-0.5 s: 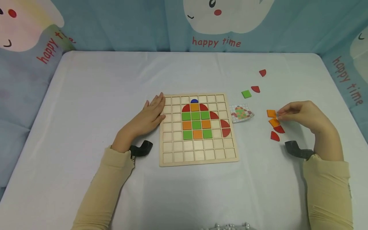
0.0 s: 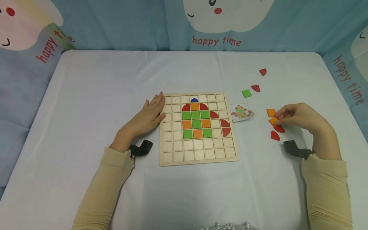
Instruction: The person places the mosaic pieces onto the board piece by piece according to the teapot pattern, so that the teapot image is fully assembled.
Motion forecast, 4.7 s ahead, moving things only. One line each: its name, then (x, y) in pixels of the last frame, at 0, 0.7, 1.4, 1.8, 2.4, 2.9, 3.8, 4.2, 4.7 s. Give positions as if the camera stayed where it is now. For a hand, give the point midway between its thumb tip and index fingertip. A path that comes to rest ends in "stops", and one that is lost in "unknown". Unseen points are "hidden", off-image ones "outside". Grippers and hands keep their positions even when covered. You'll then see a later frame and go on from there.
orange square tile: (274, 121) (272, 120) (270, 120) (270, 121) (274, 117) (266, 112) (229, 111) (212, 117) (197, 127)
right hand: (274, 120) (270, 120) (268, 121) (270, 121) (273, 117) (268, 111) (228, 109) (210, 117) (194, 126)

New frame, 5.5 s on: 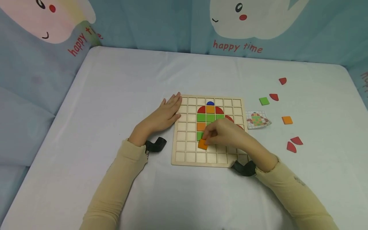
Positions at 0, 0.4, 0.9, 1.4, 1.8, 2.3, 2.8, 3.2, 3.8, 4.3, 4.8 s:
right hand: (201, 143) (200, 145) (200, 144) (216, 128) (245, 114) (265, 103) (265, 98) (262, 101) (268, 102) (269, 101) (257, 102)

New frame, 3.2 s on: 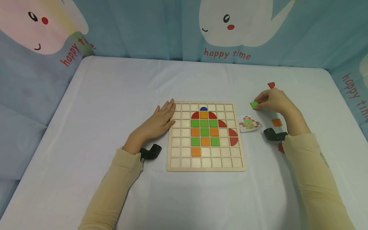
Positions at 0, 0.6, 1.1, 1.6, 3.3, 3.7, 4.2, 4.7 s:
green square tile: (254, 105) (258, 105) (257, 104) (247, 106) (211, 148) (210, 150) (207, 151) (206, 151)
right hand: (253, 104) (258, 105) (259, 104) (248, 105) (209, 147) stops

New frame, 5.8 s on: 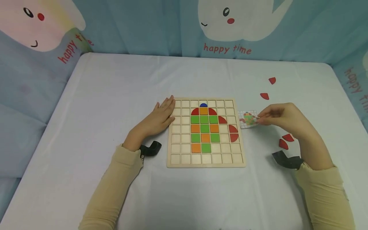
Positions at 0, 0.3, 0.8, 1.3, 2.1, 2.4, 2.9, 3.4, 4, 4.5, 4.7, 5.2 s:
orange square tile: hidden (277, 118) (277, 118) (277, 118) (278, 119) (278, 118) (279, 119) (278, 120) (269, 123) (253, 129) (244, 132) (231, 138)
right hand: (257, 120) (271, 114) (279, 111) (278, 113) (278, 118) (277, 118) (278, 120) (278, 121) (270, 123) (252, 129) (242, 132) (229, 139)

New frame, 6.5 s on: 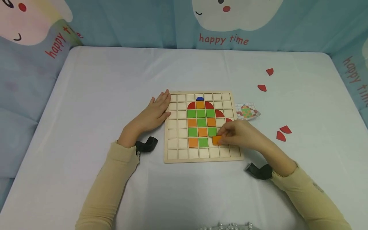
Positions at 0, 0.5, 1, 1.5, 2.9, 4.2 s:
right hand: (216, 141) (215, 141) (214, 142) (215, 141) (261, 133) (289, 130)

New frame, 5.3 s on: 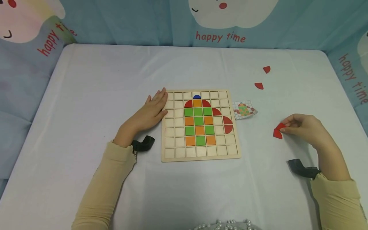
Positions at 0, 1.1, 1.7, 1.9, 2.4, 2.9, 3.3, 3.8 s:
red quarter-circle tile: (281, 127) (272, 126) (252, 129) (242, 132) (223, 139) (220, 140) stops
right hand: (280, 128) (273, 127) (252, 130) (242, 133) (222, 139) (219, 139) (218, 139) (222, 138)

